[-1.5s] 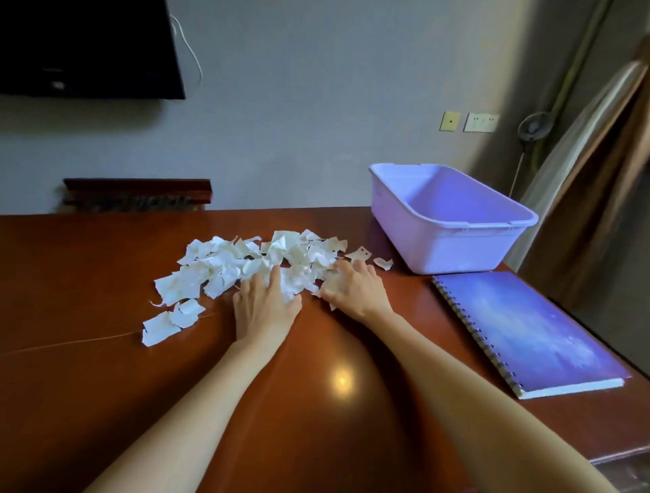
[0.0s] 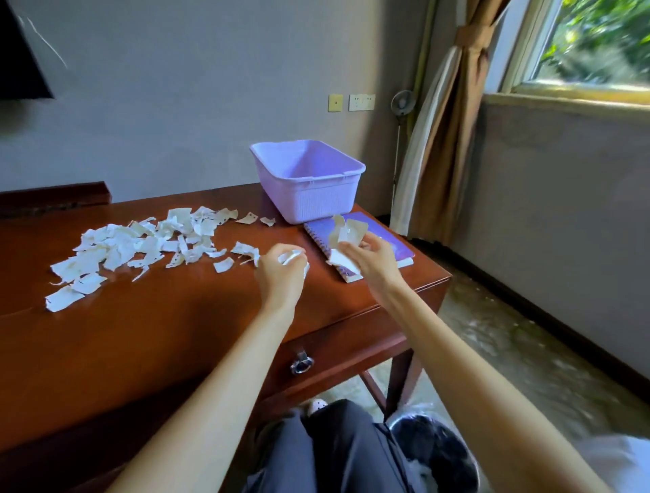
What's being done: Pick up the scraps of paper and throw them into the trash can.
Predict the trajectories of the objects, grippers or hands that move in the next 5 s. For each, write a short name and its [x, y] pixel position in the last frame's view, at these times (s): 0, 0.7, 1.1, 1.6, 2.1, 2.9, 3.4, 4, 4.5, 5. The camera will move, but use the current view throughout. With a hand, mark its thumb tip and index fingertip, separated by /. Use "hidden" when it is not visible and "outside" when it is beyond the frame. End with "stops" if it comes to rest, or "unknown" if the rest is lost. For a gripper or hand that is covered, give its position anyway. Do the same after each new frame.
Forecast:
bunch of white paper scraps: [291, 258] [440, 390] [437, 440] [432, 450] hidden hidden hidden hidden hidden hidden
bunch of white paper scraps: [345, 242] [483, 416] [454, 452] [440, 463] hidden hidden hidden hidden hidden hidden
bunch of white paper scraps: [76, 280] [76, 280] [76, 280] [76, 280] [76, 280] [76, 280] [76, 280] [123, 257] [136, 217] [259, 241]
bunch of white paper scraps: hidden hidden hidden hidden hidden hidden [193, 245] [198, 233] [222, 226] [309, 245]
left hand: [296, 256]/[304, 249] [443, 392]/[449, 389] [434, 430]/[441, 429] [428, 431]/[429, 433] [430, 399]/[430, 399] [225, 262]/[231, 261] [150, 266]/[101, 245] [139, 254]/[140, 244] [139, 205]/[145, 210] [254, 229]/[255, 235]
right hand: [339, 245]/[335, 239] [479, 418]/[482, 420] [450, 457]/[458, 459] [455, 461]/[445, 462] [465, 442]/[452, 435] [256, 283]/[288, 245] [175, 261]/[188, 227] [195, 236]/[204, 247] [223, 206]/[225, 213] [302, 221]/[301, 228]

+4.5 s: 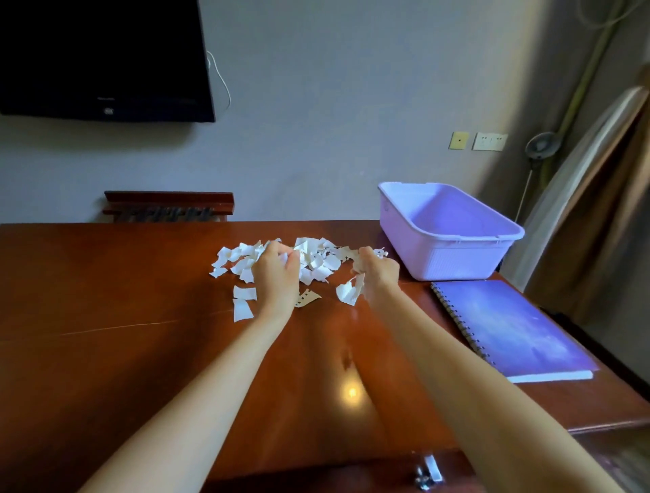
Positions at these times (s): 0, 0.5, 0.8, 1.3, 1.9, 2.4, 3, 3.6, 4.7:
bunch of white paper scraps: [281, 256] [406, 314] [502, 362] outside outside outside hidden hidden hidden
bunch of white paper scraps: [355, 278] [462, 329] [562, 391] outside outside outside hidden hidden hidden
bunch of white paper scraps: hidden hidden hidden hidden hidden hidden hidden [265, 308] [261, 272]
left hand: [289, 247]/[291, 251] [403, 299]/[404, 307] [493, 346]/[501, 361] outside outside outside outside [331, 337]/[325, 321] [263, 278]/[259, 266]
right hand: [359, 255]/[362, 265] [455, 296]/[457, 307] [546, 342]/[545, 361] outside outside outside outside [384, 351]/[416, 314] [306, 280]/[311, 263]

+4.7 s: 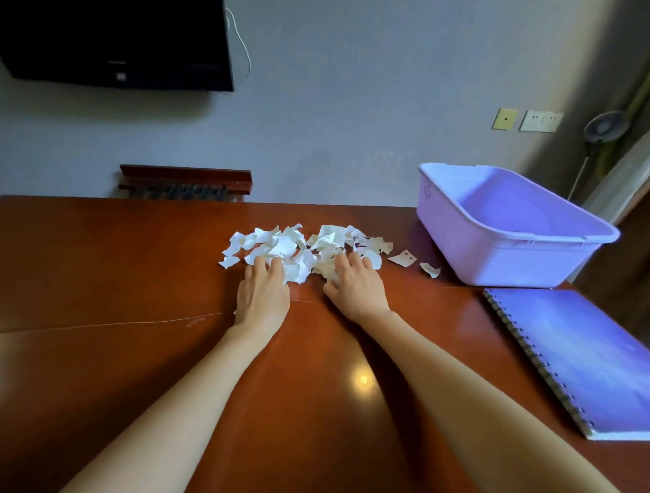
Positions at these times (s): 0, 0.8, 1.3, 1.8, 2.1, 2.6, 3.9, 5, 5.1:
bunch of white paper scraps: [279, 266] [377, 251] outside outside outside outside hidden hidden hidden
bunch of white paper scraps: [337, 266] [447, 284] outside outside outside outside hidden hidden hidden
bunch of white paper scraps: hidden hidden hidden hidden hidden hidden [275, 269] [286, 249] [292, 244]
bunch of white paper scraps: hidden hidden hidden hidden hidden hidden [359, 286] [355, 266] [354, 271]
left hand: [281, 274]/[277, 258] [373, 240]/[377, 267] outside outside outside outside [281, 325]/[240, 286] [286, 263]/[290, 245] [286, 255]/[292, 235]
right hand: [332, 277]/[338, 257] [437, 282]/[446, 276] outside outside outside outside [332, 316]/[395, 276] [358, 265]/[360, 265] [359, 255]/[361, 263]

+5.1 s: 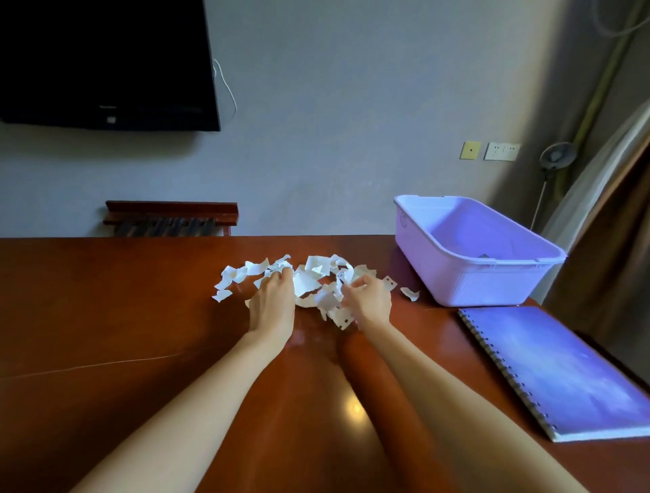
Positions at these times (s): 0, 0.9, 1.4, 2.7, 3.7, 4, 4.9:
bunch of white paper scraps: [282, 276] [571, 449] outside hidden hidden hidden hidden
bunch of white paper scraps: [340, 299] [623, 472] outside hidden hidden hidden hidden
bunch of white paper scraps: hidden hidden hidden hidden [273, 298] [273, 298] [285, 282]
bunch of white paper scraps: hidden [331, 305] [331, 305] [331, 305] [331, 305] [331, 305] [334, 292]
left hand: [277, 287]/[282, 268] [534, 397]/[558, 430] outside outside [351, 388]/[337, 357] [288, 347]/[270, 319] [292, 280]/[283, 267]
right hand: [344, 284]/[347, 291] [607, 421]/[614, 434] outside outside [392, 405]/[410, 365] [296, 374]/[339, 309] [333, 308]/[337, 300]

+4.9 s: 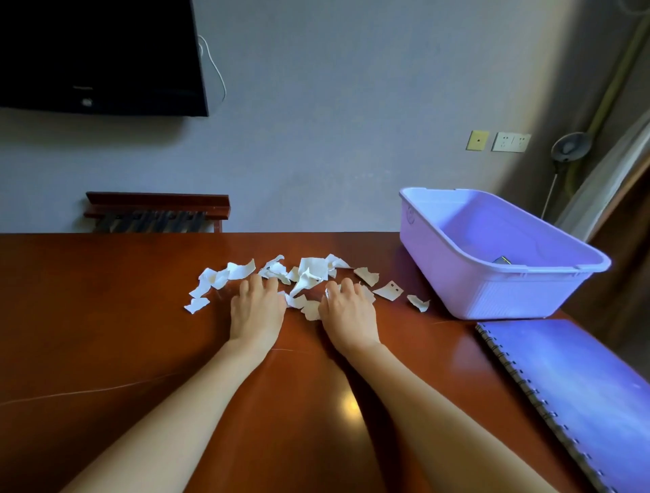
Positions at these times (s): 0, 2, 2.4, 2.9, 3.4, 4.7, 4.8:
bunch of white paper scraps: [272, 290] [543, 385] outside outside outside hidden hidden
bunch of white paper scraps: [330, 300] [608, 377] outside outside outside hidden hidden
left hand: [280, 287]/[271, 271] [497, 346]/[529, 376] outside outside outside outside outside
right hand: [328, 320]/[333, 311] [639, 345]/[637, 366] outside outside outside outside outside

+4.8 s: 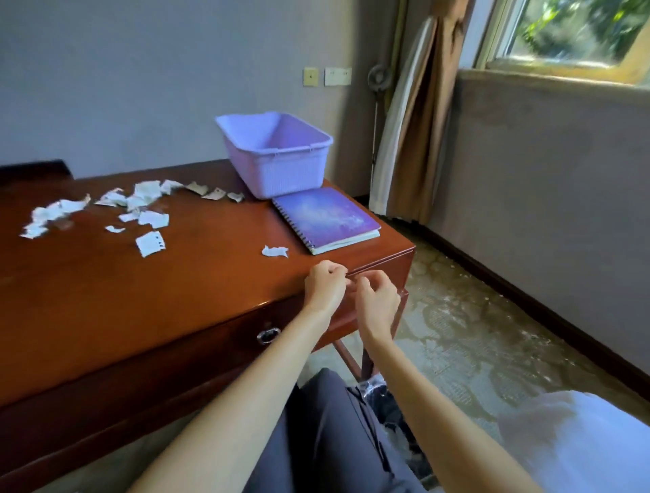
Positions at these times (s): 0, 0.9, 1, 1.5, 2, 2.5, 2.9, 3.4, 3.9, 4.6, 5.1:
bunch of white paper scraps: [151, 232] [151, 232] [151, 232] [149, 208] [152, 218] [176, 162] [384, 257] [401, 401] [397, 426] hidden hidden
bunch of white paper scraps: [213, 193] [213, 193] [213, 193] [188, 192] [206, 206] [236, 178] [410, 270] [426, 417] [419, 425] hidden hidden
left hand: [341, 268]/[352, 270] [162, 225]/[127, 199] [163, 219]/[128, 196] [157, 198]/[140, 186] [138, 199]/[130, 193] [170, 151]/[169, 157] [384, 253]/[384, 261] [404, 399]/[408, 397] [389, 404]/[389, 412] [399, 325]/[408, 327] [209, 228]/[217, 220]
right hand: [362, 281]/[352, 280] [195, 217]/[226, 188] [195, 208]/[229, 180] [175, 191]/[186, 185] [197, 191]/[203, 199] [235, 174]/[244, 176] [406, 264]/[408, 275] [427, 417]/[432, 419] [418, 425]/[412, 425] [419, 348]/[410, 342] [256, 238]/[252, 225]

